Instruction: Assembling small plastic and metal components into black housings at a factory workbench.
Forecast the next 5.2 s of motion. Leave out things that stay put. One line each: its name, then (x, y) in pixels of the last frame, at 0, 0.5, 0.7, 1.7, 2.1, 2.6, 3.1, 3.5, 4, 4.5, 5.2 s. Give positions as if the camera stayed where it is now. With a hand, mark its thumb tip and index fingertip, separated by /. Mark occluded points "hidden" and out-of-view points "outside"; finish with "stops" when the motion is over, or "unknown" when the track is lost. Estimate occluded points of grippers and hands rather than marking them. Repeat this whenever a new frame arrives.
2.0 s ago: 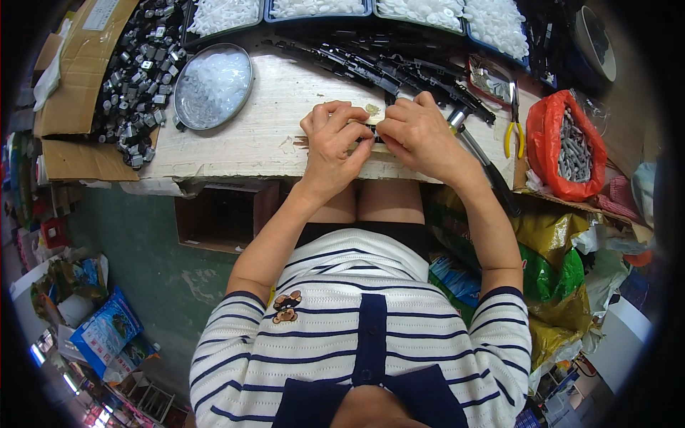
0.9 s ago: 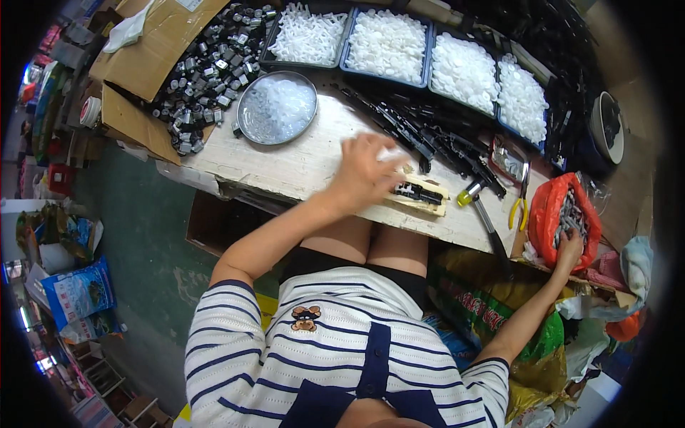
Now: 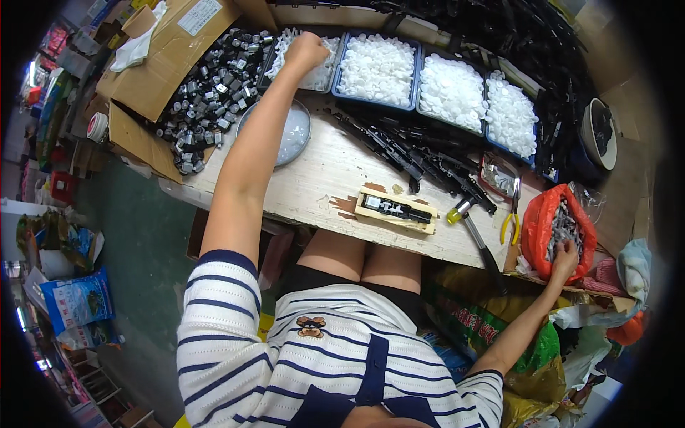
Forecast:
small gray plastic plunger: hidden hidden hidden (469, 194) (409, 202) (406, 207) (423, 212) stops
small white plastic lever: (324, 45) (267, 76) (258, 124) (299, 139) (387, 186) (394, 197) (393, 206) hidden hidden hidden hidden
left hand: (322, 58)/(318, 54) (265, 77)/(267, 77) (258, 127)/(257, 127) (295, 145)/(296, 138) (381, 187)/(384, 181) (390, 195)/(391, 190) (384, 205)/(389, 186) (393, 214)/(399, 196) (394, 214)/(397, 206) (394, 214)/(394, 211) (391, 214)/(391, 211)
right hand: (561, 244)/(565, 244) (578, 238)/(581, 236) (577, 231)/(581, 229) (477, 205)/(479, 194) (417, 214)/(419, 202) (425, 220)/(418, 209) (439, 221)/(441, 207) (429, 220)/(429, 208) (426, 220)/(425, 210) (432, 231)/(428, 220) (430, 231)/(421, 221)

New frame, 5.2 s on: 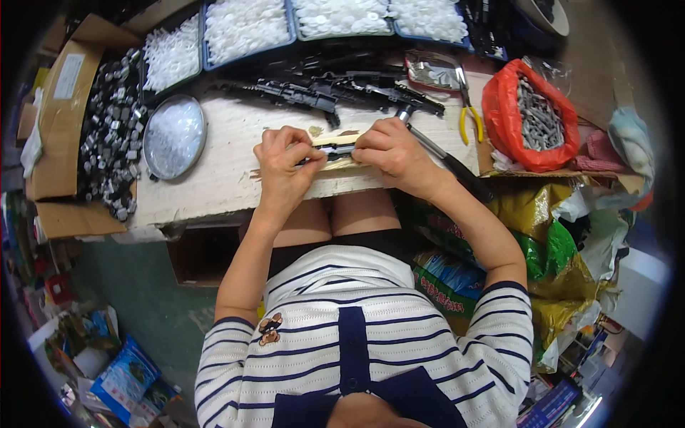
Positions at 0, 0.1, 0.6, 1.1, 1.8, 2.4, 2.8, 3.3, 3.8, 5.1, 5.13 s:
yellow-tipped mallet: (435, 149) (435, 149) (435, 149) (435, 149) (435, 149) (435, 149) (435, 149) (435, 149) (435, 149) (401, 164) (406, 164)
black plastic housing cover: hidden hidden hidden hidden outside outside (379, 103) (327, 150) (313, 151) (325, 150) (325, 150)
left hand: (323, 162)/(320, 159) (322, 161)/(320, 159) (320, 165)/(319, 162) (317, 168)/(315, 164) (330, 169)/(327, 165) (330, 164)/(327, 161) (310, 142)/(295, 121) (301, 161)/(295, 138) (292, 168)/(288, 147) (292, 171)/(326, 152) (292, 170)/(326, 151)
right hand: (375, 163)/(358, 157) (380, 156)/(363, 150) (476, 61)/(473, 56) outside outside outside (395, 87)/(382, 90) (345, 165)/(343, 137) (332, 164)/(326, 141) (380, 157)/(384, 146) (381, 158)/(385, 146)

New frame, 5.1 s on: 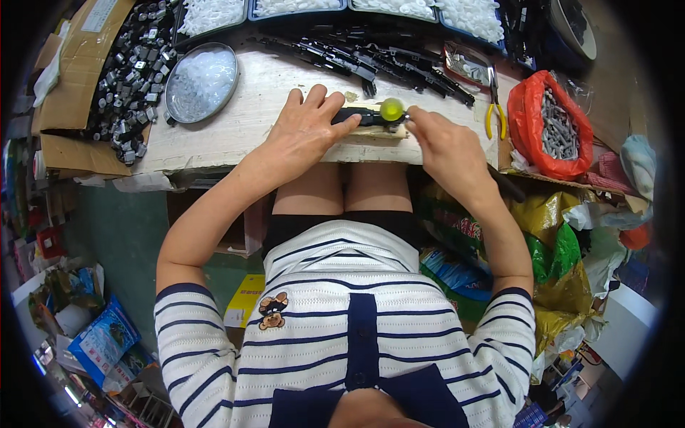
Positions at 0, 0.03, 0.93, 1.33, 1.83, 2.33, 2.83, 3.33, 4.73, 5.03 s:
yellow-tipped mallet: (433, 137) (439, 136) (408, 144) (401, 114) (385, 117) (429, 122) (456, 130) stops
yellow-handled pliers: (495, 105) (495, 105) (495, 105) (495, 105) (495, 105) (495, 105) (495, 106) (485, 117) (378, 146) (503, 113)
black plastic housing: (364, 120) (364, 120) (364, 120) (364, 120) (364, 120) (364, 120) (330, 88) (321, 146) (273, 207) hidden
black plastic housing cover: (363, 116) (363, 116) (363, 116) (363, 116) (363, 116) (363, 116) (330, 90) (324, 146) (274, 204) hidden
left hand: (319, 131)/(357, 117) (319, 130)/(357, 116) (323, 114)/(347, 81) (327, 125)/(338, 81) (321, 138)/(294, 82) (358, 133)/(360, 87) (329, 85)/(331, 62) (326, 114)/(334, 96) (276, 178)/(289, 176) (196, 177)/(183, 162)
right hand: (413, 128)/(417, 119) (415, 128)/(419, 118) (386, 122)/(393, 119) (371, 99)/(385, 101) (348, 110)/(360, 108) (400, 108)/(409, 108) (488, 116)/(497, 114) (471, 117)/(474, 121) (382, 166)/(391, 151) (491, 114)/(500, 113)

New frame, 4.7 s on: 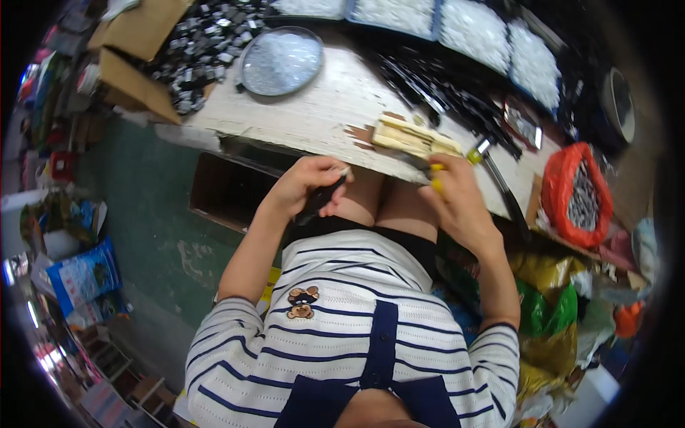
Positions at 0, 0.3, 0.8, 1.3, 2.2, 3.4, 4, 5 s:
yellow-handled pliers: (432, 171) (540, 171) stops
small silver motor: (240, 89) (240, 89) (233, 87) (216, 96) (325, 109) (394, 128) stops
black plastic housing: hidden hidden hidden (384, 61) (425, 115) (416, 133) (428, 140) (428, 140)
left hand: (330, 174)/(340, 176) (244, 150)/(235, 132) (240, 91)/(226, 71) (222, 98)/(221, 93) (313, 110)/(320, 99) (389, 124)/(385, 123) (405, 20)/(392, 11) outside
right hand: (430, 190)/(440, 179) (529, 170)/(536, 170) (524, 164)/(536, 162) (375, 71)/(376, 66) (421, 146)/(421, 126) (413, 138)/(416, 134) (449, 138)/(450, 133) (526, 133)/(526, 126)

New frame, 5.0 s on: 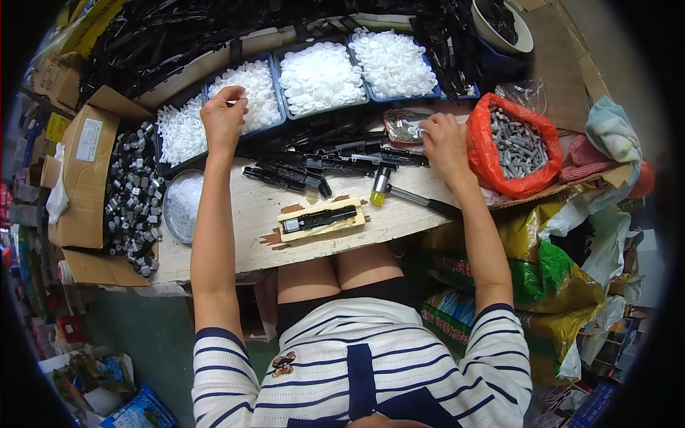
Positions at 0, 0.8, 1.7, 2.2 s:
small white plastic gear: (242, 98) (287, 209) (308, 226) (302, 222)
left hand: (246, 98)/(244, 91) (284, 214)/(283, 197) (310, 231)/(302, 207) (302, 228)/(301, 208)
right hand: (426, 133)/(422, 126) (408, 126)/(402, 123) (318, 220)/(305, 216) (317, 214)/(312, 210)

